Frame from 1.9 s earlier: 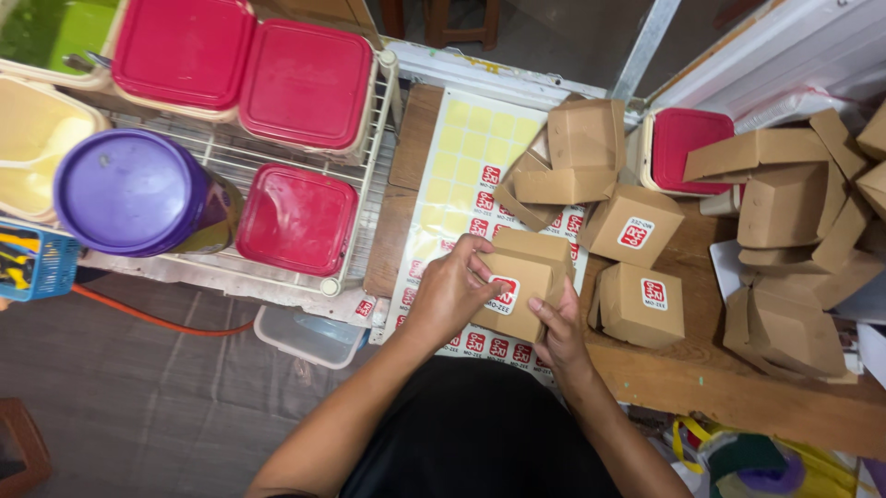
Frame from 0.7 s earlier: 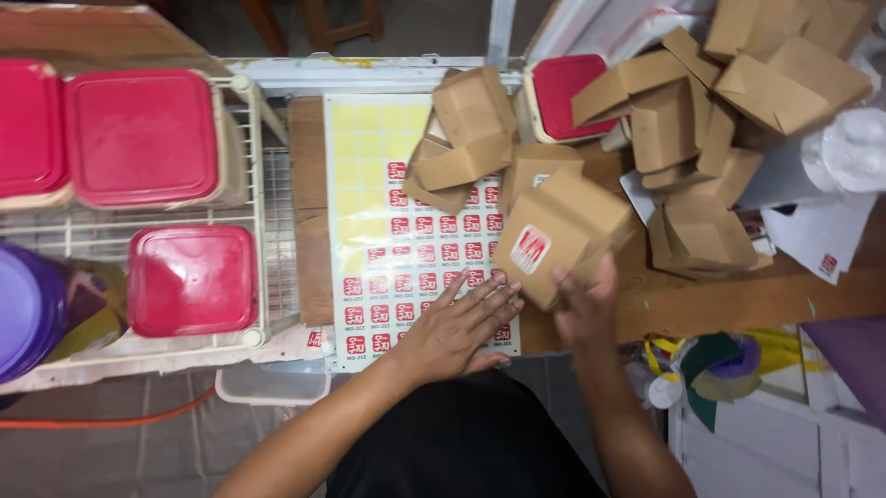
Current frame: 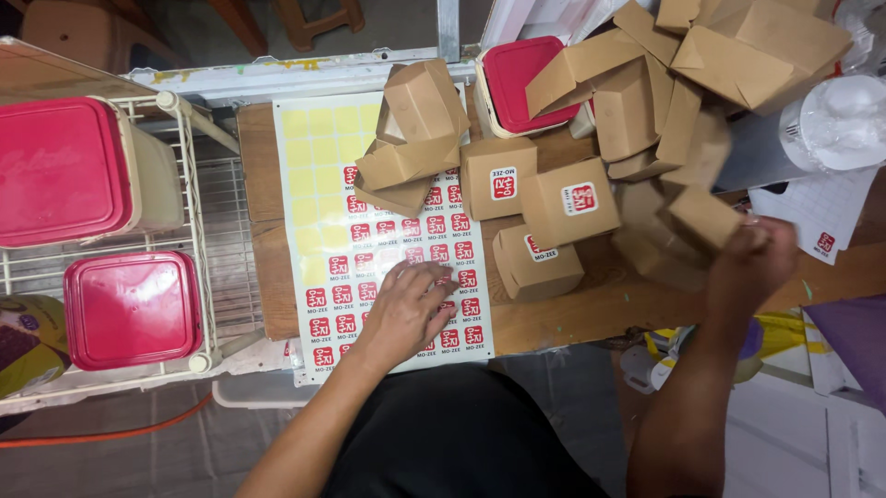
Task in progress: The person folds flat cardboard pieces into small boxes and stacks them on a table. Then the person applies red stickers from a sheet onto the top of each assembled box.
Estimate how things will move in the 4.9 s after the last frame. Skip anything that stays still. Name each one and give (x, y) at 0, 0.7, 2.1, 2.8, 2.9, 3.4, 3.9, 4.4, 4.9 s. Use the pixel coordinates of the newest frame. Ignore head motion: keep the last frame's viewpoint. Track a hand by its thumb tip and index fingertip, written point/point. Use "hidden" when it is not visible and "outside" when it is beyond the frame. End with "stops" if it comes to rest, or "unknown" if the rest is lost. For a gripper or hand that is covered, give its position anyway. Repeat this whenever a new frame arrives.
brown cardboard clamshell box: (696, 210) (411, 268) (432, 329) (446, 318) (448, 319) (459, 309) (462, 306) (459, 304) (452, 303)
brown cardboard clamshell box: (651, 242) (639, 273) stops
left hand: (453, 310)/(455, 287) (401, 298)/(391, 255) (357, 224)/(346, 200) (357, 224)/(348, 210) (358, 223)/(346, 205) (356, 221)/(346, 206) (348, 206)/(333, 179) (350, 199)/(342, 177) (349, 198)/(339, 176)
right hand: (748, 234)/(750, 232) (494, 299)/(472, 285) (464, 333)/(463, 304) (476, 324)/(471, 293) (477, 323)/(470, 291) (488, 315)/(479, 281) (495, 310)/(486, 280) stops

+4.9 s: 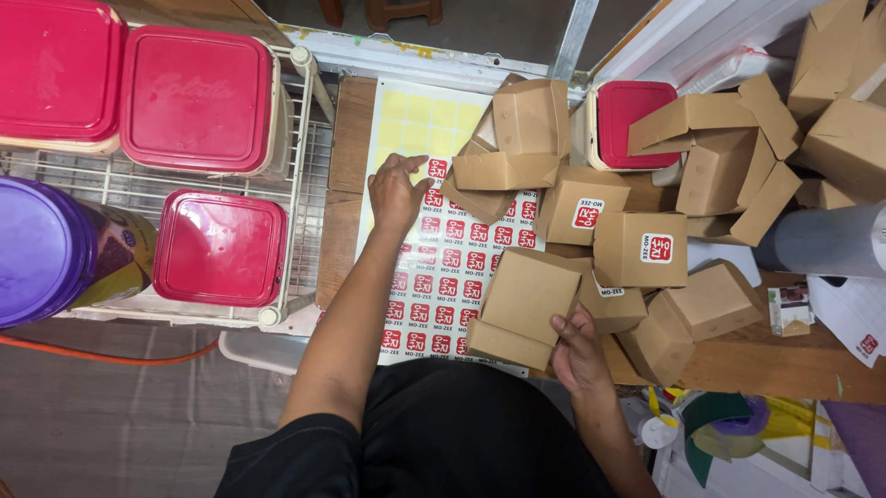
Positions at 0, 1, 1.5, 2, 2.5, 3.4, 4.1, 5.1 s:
brown cardboard clamshell box: (523, 308) (523, 308) (506, 277) (478, 250) (478, 251) (478, 251) (471, 261) (514, 252)
sheet of red stickers: (448, 228) (448, 228) (448, 228) (432, 226) (423, 219) (414, 226) stops
red and white logo sticker: hidden hidden (399, 253) hidden hidden (443, 274) (438, 277) (476, 247)
left hand: (429, 183)/(425, 159) (430, 181)/(428, 164) (390, 233)/(345, 193) (398, 252)/(386, 228) (394, 243)/(406, 247) (430, 280)/(424, 266) (415, 269)/(423, 270) (455, 257)/(465, 250)
right hand: (555, 320)/(549, 288) (553, 320)/(544, 288) (491, 301)/(528, 259) (461, 271)/(495, 261) (403, 272)/(400, 242) (452, 283)/(455, 273) (518, 266)/(504, 247) (507, 309)/(512, 296)

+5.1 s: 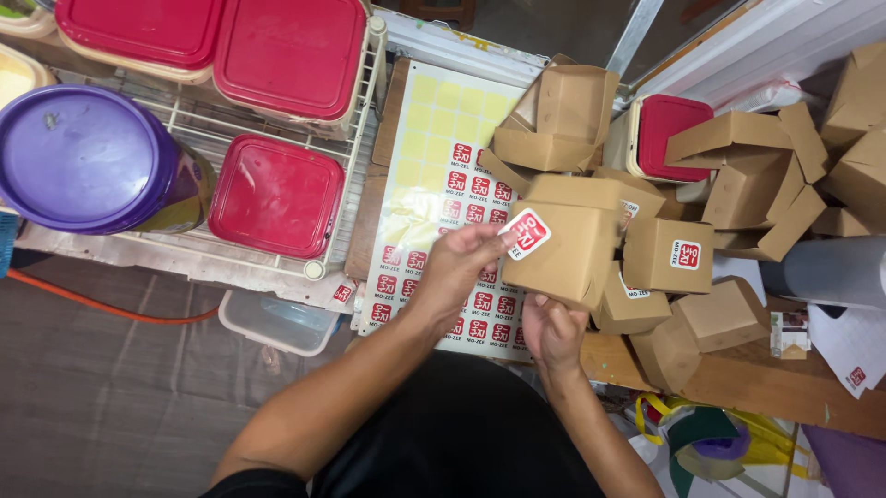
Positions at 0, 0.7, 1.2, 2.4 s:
brown cardboard clamshell box: (565, 242) (620, 256) (618, 280) (584, 274)
red and white logo sticker: (525, 234) (555, 264) (553, 282) (569, 274)
left hand: (514, 236)/(520, 232) (542, 262)/(545, 271) (558, 280)/(518, 297) (544, 327)/(566, 288)
right hand: (543, 300)/(550, 287) (548, 308)/(569, 280) (540, 310)/(552, 293) (611, 312)/(614, 278)

